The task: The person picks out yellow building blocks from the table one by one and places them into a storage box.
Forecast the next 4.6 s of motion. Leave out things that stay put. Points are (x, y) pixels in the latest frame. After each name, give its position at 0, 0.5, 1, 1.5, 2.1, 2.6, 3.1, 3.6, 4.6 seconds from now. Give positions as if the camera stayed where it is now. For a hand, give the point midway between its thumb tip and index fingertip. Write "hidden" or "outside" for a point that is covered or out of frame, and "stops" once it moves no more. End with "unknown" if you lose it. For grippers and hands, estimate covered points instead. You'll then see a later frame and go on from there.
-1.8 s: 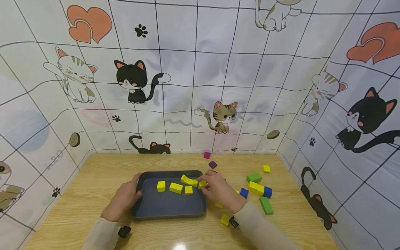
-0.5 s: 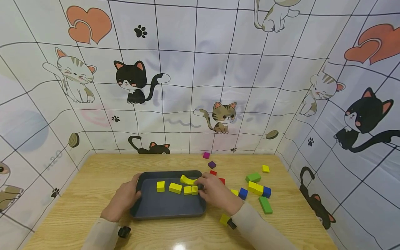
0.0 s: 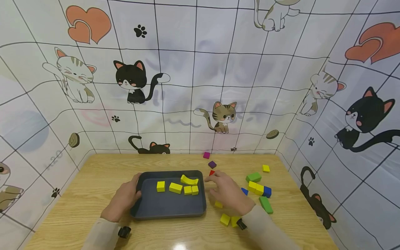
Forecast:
yellow cube block: (252, 187) (252, 187) (252, 187) (253, 185) (252, 185) (251, 183) (241, 180) (224, 184) (197, 200)
right hand: (210, 187) (236, 184) (251, 187) (251, 187) (251, 186) (250, 184) (240, 181) (224, 185) (197, 203)

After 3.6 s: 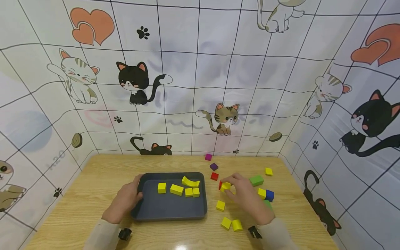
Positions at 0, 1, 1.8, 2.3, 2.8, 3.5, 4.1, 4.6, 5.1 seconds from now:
yellow cube block: (226, 187) (198, 202) stops
right hand: (225, 188) (198, 205) (198, 205) (202, 200) (218, 190) (243, 177) (262, 170) (267, 169) (268, 172)

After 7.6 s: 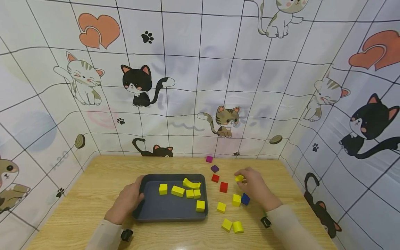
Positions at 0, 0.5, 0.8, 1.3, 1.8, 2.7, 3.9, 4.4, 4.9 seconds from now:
flat yellow square block: (239, 178) (217, 186) (199, 192) (184, 204) stops
yellow cube block: (236, 200) (236, 200) (236, 200) (236, 200) (236, 200) hidden (236, 198) (229, 196) (212, 194)
right hand: (239, 181) (216, 189) (199, 196) (183, 207) (183, 207) (213, 195) (235, 201) (228, 198) (212, 198)

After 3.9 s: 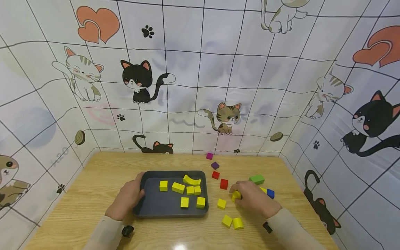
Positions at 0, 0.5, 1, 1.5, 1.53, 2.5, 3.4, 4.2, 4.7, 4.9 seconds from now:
yellow cube block: (236, 195) (229, 193) (213, 191) (196, 200) (195, 201) (190, 205) stops
right hand: (235, 198) (228, 195) (213, 195) (195, 204) (194, 204) (192, 207) (223, 195) (255, 191) (259, 193) (259, 193)

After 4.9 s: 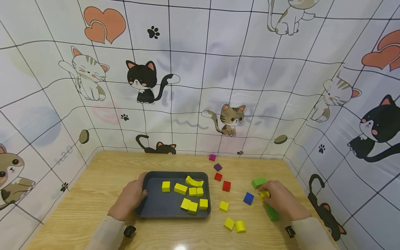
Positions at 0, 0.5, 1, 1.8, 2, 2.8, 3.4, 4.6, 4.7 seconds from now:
yellow cube block: (265, 194) (264, 194) (260, 191) (229, 186) (219, 186) (181, 196) (176, 202) stops
right hand: (263, 196) (262, 196) (258, 193) (229, 188) (218, 189) (181, 198) (175, 204) (199, 198) (202, 198)

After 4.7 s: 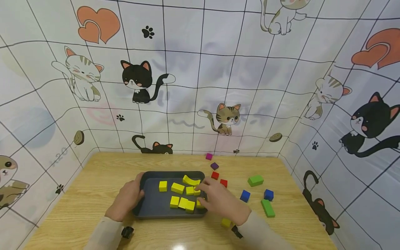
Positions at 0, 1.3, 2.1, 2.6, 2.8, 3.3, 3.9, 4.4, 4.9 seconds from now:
yellow cube block: (226, 222) (227, 220) (226, 219) (220, 216) (218, 215) (214, 216) (208, 213) (195, 211) (186, 209)
right hand: (199, 197) (225, 226) (224, 224) (220, 221) (217, 221) (213, 222) (207, 219) (195, 215) (185, 212)

